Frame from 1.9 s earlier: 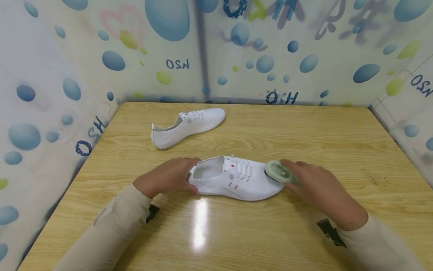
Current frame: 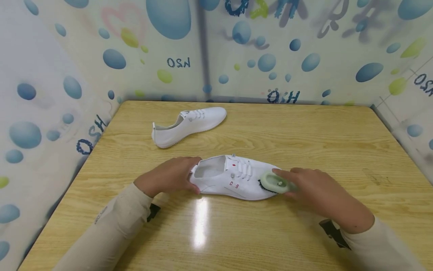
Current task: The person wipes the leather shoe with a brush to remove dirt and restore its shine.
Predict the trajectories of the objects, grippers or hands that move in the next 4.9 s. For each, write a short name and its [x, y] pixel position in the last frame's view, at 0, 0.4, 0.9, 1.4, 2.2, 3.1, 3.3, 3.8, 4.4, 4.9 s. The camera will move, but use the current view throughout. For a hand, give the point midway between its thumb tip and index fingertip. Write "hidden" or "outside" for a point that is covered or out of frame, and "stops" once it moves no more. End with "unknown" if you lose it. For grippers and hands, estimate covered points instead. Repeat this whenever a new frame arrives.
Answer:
white leather shoe: [237, 178] [236, 178] [237, 178] [237, 178] [237, 178] [237, 178] [239, 177] [244, 168] [244, 171] [241, 175]
pale green shoe brush: [279, 184] [277, 174] [283, 180] [277, 186] [282, 183] [281, 172] [283, 165] [284, 152] [278, 157] [275, 165]
left hand: [198, 180] [198, 180] [197, 180] [197, 180] [197, 181] [198, 179] [199, 177] [205, 167] [202, 168] [199, 172]
right hand: [275, 185] [273, 176] [279, 182] [273, 186] [277, 184] [279, 173] [281, 166] [283, 154] [276, 157] [273, 165]

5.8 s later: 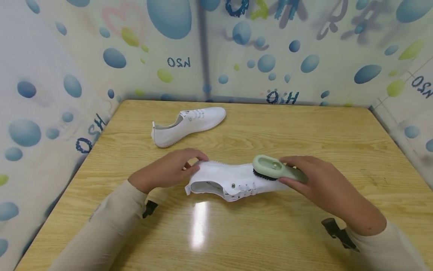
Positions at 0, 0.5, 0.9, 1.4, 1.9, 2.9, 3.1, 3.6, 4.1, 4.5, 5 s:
pale green shoe brush: [276, 169] [278, 170] [256, 172] [272, 172] [252, 171] [242, 173] [232, 173] [226, 174] [258, 173] [227, 180] [240, 177]
right hand: [277, 172] [281, 171] [258, 173] [275, 173] [256, 172] [247, 175] [238, 175] [232, 176] [263, 175] [232, 181] [245, 179]

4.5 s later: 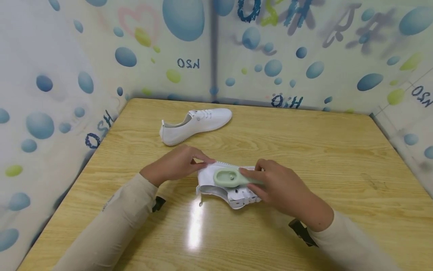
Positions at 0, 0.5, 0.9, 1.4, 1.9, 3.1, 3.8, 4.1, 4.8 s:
white leather shoe: [243, 187] [243, 186] [244, 183] [242, 184] [242, 184] [253, 168] [254, 168] [259, 153] [266, 120]
pale green shoe brush: [236, 178] [249, 176] [271, 172] [248, 170] [235, 170] [282, 148] [283, 151] [276, 160] [268, 175]
left hand: [207, 165] [207, 165] [207, 165] [207, 165] [207, 165] [210, 164] [216, 175] [220, 167] [237, 135]
right hand: [241, 179] [254, 178] [277, 175] [254, 172] [241, 172] [289, 154] [289, 157] [283, 166] [272, 176]

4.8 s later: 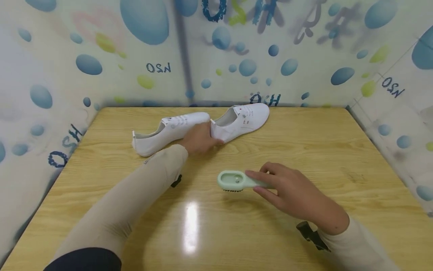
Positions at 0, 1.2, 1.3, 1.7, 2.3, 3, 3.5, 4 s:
white leather shoe: [240, 123] [246, 111] stops
white leather shoe: [169, 132] [169, 132] [169, 132] [172, 131] [172, 133] [194, 167] [209, 180] [222, 196]
pale green shoe brush: [242, 181] [241, 186] [241, 186] [242, 186] [242, 184] [241, 187] [237, 189] [240, 193]
left hand: [215, 139] [194, 129] [183, 127] [153, 135] [155, 145] [166, 181] [181, 192] [194, 197]
right hand: [247, 182] [246, 186] [246, 187] [246, 187] [246, 185] [244, 187] [243, 189] [247, 194]

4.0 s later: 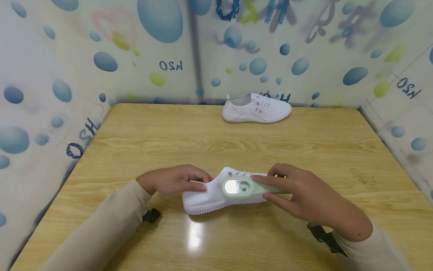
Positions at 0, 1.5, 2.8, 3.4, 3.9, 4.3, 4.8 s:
white leather shoe: [230, 192] [232, 180] [228, 178] stops
pale green shoe brush: [249, 188] [239, 180] [213, 172] [224, 172] [209, 175] [223, 174] [208, 179]
left hand: [203, 191] [194, 179] [192, 184] [192, 184] [193, 183] [191, 185] [191, 187]
right hand: [256, 189] [245, 182] [223, 174] [233, 175] [217, 180] [230, 179] [218, 184]

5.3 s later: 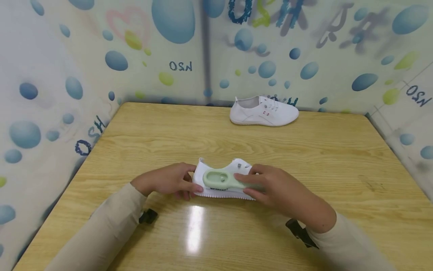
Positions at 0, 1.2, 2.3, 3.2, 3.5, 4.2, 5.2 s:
pale green shoe brush: [227, 180] [236, 181] [247, 183] [241, 183] [241, 181] [239, 182] [256, 182]
right hand: [236, 185] [245, 186] [254, 188] [246, 186] [244, 185] [243, 185] [257, 185]

